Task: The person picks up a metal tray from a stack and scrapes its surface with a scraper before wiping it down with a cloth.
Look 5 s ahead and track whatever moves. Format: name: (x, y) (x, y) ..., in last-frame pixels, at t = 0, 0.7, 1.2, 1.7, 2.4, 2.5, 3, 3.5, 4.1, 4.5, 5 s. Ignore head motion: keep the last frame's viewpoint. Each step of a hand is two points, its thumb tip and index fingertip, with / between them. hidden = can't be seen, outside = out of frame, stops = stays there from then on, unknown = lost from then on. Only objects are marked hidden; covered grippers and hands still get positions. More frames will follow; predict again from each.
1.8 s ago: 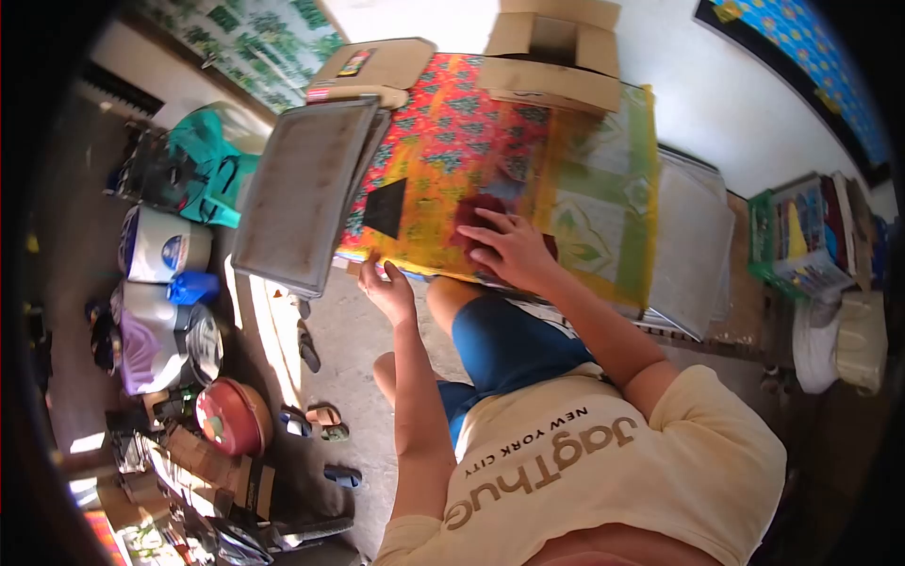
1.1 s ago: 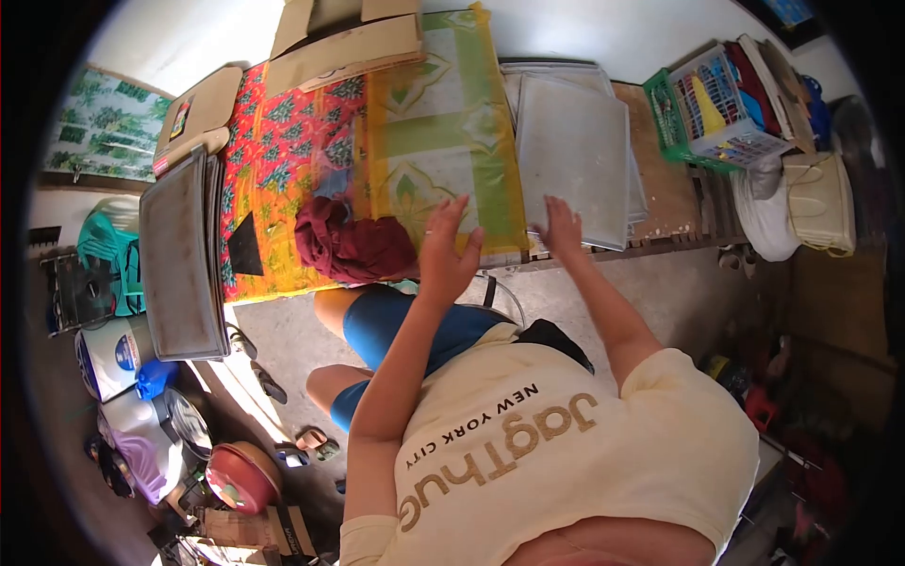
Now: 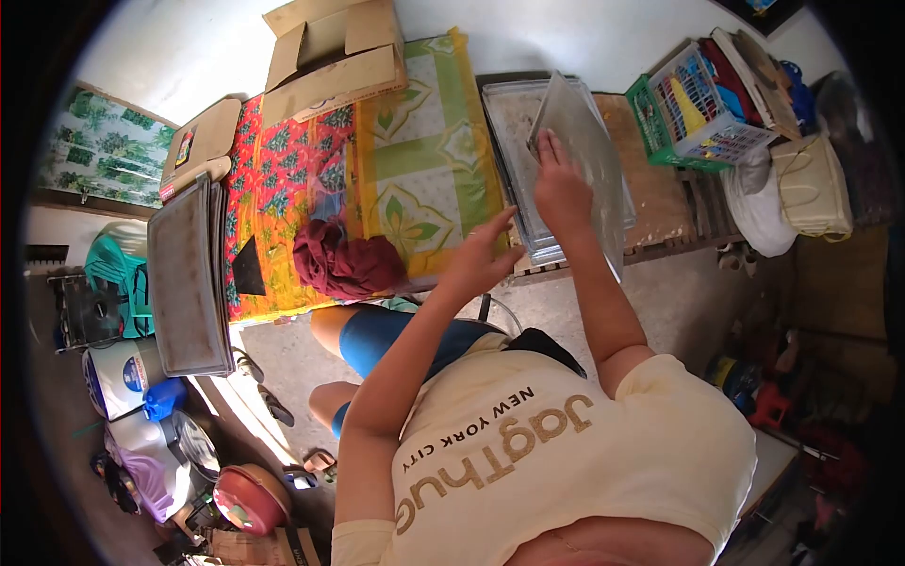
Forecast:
metal baking tray: (583, 167) (499, 182) (536, 122) (465, 146) (342, 272) (336, 269) (305, 287) (291, 290) (294, 296) (303, 285) (317, 275)
black flat scraper: (247, 269) (247, 269) (247, 269) (247, 269) (247, 269) (247, 269) (247, 269) (239, 275) (274, 188) (416, 168) (303, 356)
left hand: (518, 252)/(512, 213) (473, 179)/(479, 172) (484, 158)/(486, 164) (358, 159)/(369, 163) (259, 325)/(269, 307) (261, 328)/(270, 311) (276, 340)/(292, 312) (324, 368)/(315, 352) (335, 373)/(315, 354) (326, 367)/(306, 342) (326, 365)/(322, 346)
right hand: (546, 171)/(542, 133) (521, 137)/(549, 106) (635, 128)/(618, 134) (598, 115)/(576, 122) (411, 143)/(424, 142) (391, 144)/(403, 139) (281, 242)/(281, 208) (249, 293)/(230, 251) (278, 178)/(279, 151) (423, 164)/(426, 127) (331, 379)/(300, 371)

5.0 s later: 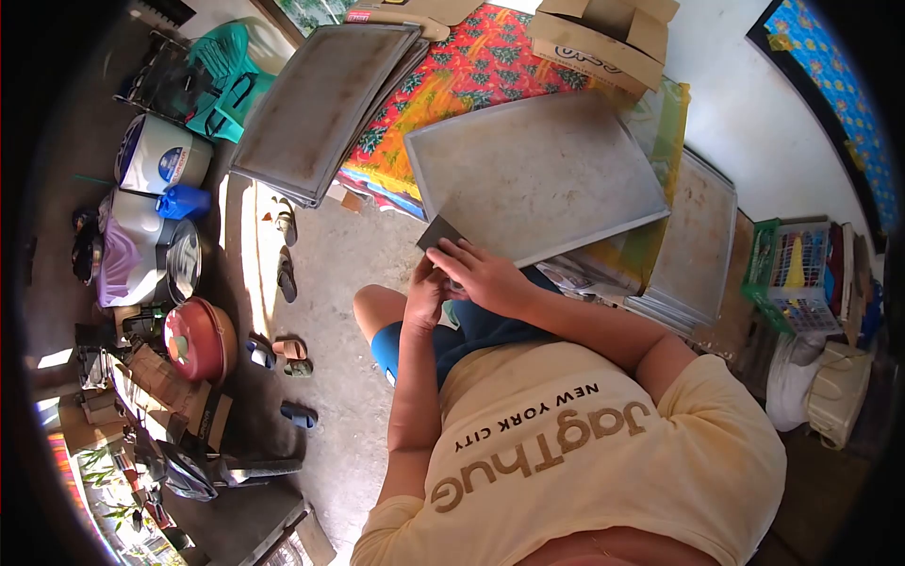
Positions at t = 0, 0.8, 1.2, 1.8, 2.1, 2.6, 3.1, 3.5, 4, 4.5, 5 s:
black flat scraper: (443, 238) (470, 209) (502, 181) (566, 165) (525, 195) (596, 162) (448, 234) (439, 211) (496, 145) (583, 122) (629, 139)
left hand: (447, 263)/(445, 244) (465, 276)/(453, 252) (466, 277)/(454, 252) (459, 271)/(450, 243) (455, 268)/(448, 239) (455, 264)/(448, 236) (465, 271)/(459, 242) stops
right hand: (458, 278)/(441, 249) (490, 236)/(472, 212) (522, 214)/(503, 187) (581, 196)/(571, 167) (549, 227)/(526, 200) (609, 191)/(599, 159) (474, 256)/(449, 232) (461, 233)/(443, 212) (508, 168)/(496, 145) (579, 144)/(571, 119) (622, 159)/(618, 135)

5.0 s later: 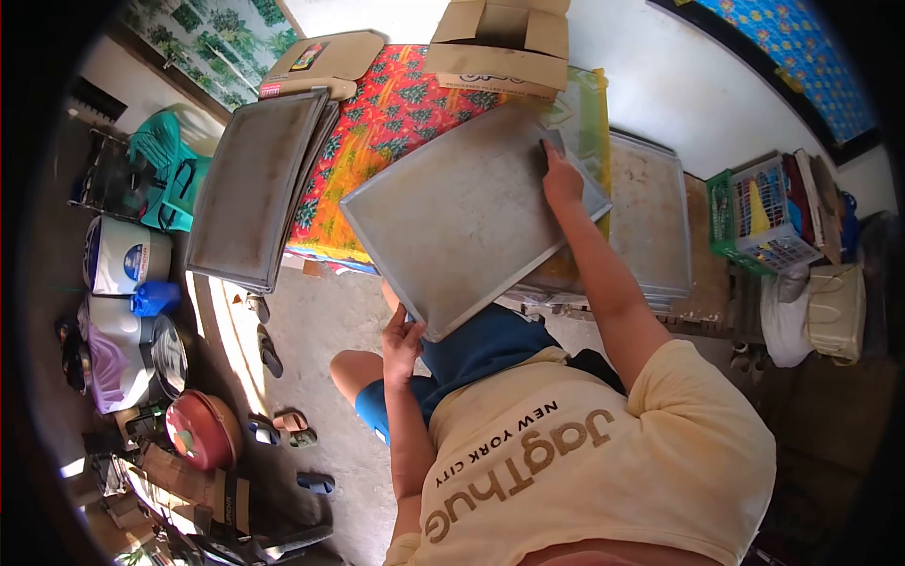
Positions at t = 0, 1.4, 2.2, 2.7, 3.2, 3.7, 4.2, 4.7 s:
black flat scraper: (550, 146) (380, 286) (403, 269) (431, 248) (432, 261) (427, 262) (446, 259) (449, 254)
left hand: (422, 322)/(408, 297) (369, 290)/(382, 307) (403, 273)/(401, 276) (428, 263)/(421, 263) (426, 272)/(422, 278) (427, 282)/(422, 289) (441, 273)/(435, 281) (447, 268)/(441, 280)
right hand: (546, 169)/(537, 145) (504, 245)/(512, 203) (526, 230)/(530, 210) stops

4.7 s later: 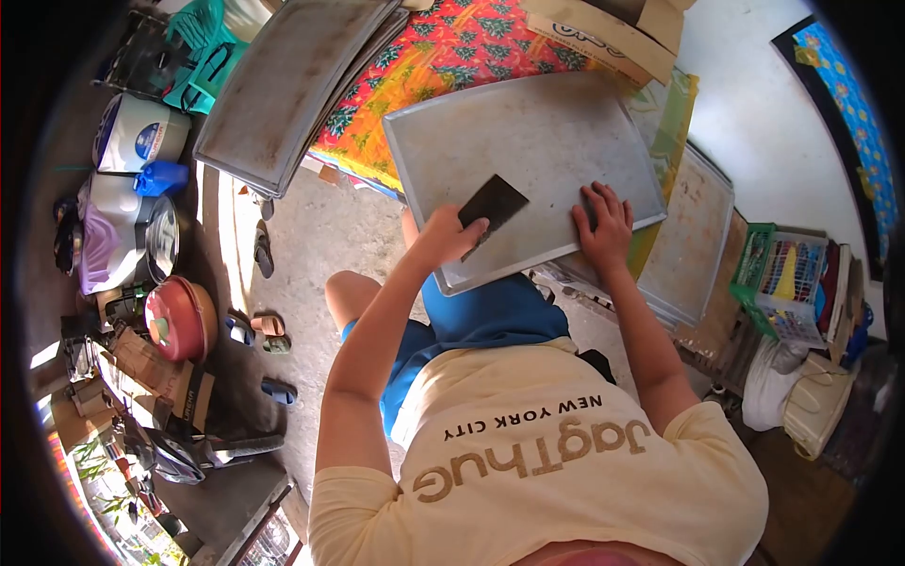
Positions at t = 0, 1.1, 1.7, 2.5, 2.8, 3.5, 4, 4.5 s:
black flat scraper: (491, 209) (489, 226) (480, 182) (471, 174) (463, 182) (436, 178) (454, 150) (485, 116)
left hand: (485, 225)/(473, 233) (482, 242)/(472, 248) (482, 194)/(468, 204) (469, 187)/(460, 187) (461, 194)/(457, 191) (441, 186)/(435, 194) (459, 159)/(449, 176) (493, 122)/(478, 137)

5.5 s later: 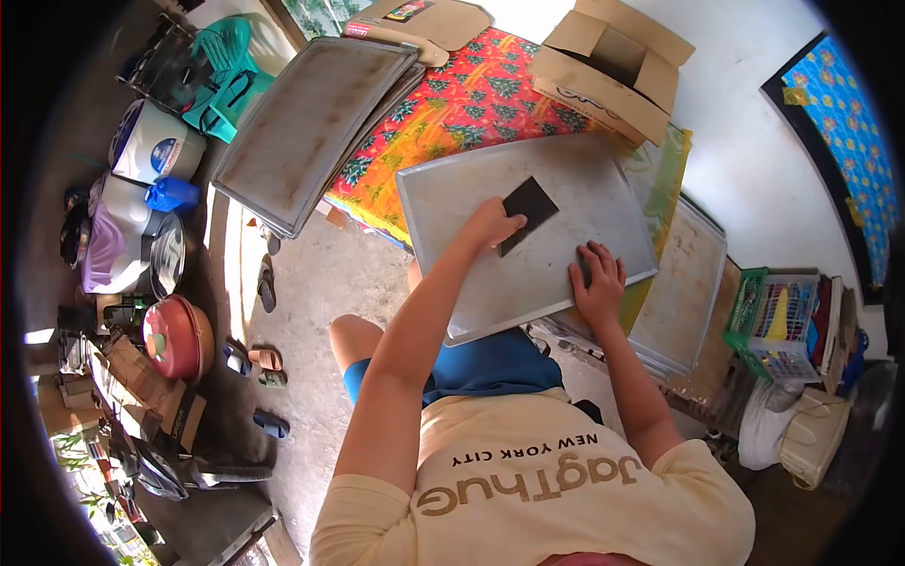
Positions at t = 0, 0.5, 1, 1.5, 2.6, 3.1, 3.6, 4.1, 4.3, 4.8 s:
black flat scraper: (526, 211) (527, 193) (516, 206) (489, 270) (488, 271) (492, 276) (490, 273) (491, 268) stops
left hand: (525, 221)/(508, 230) (527, 201)/(510, 203) (519, 218)/(505, 222) (488, 280)/(472, 287) (485, 284)/(473, 294) (484, 287)/(472, 297) (485, 284)/(472, 293) (489, 284)/(478, 294) stops

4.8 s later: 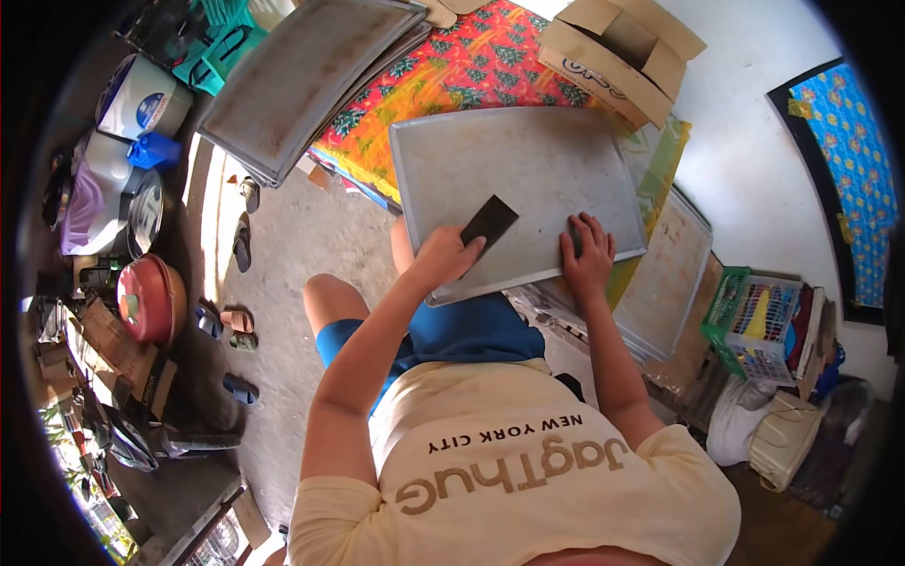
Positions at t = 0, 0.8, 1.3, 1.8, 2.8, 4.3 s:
black flat scraper: (486, 226) (485, 249) (474, 248) (493, 259) (499, 229) (481, 210)
left hand: (482, 244)/(470, 251) (474, 258)/(459, 264) (467, 264)/(456, 270) (479, 265)/(468, 268) (489, 239)/(477, 244) (477, 224)/(468, 226)

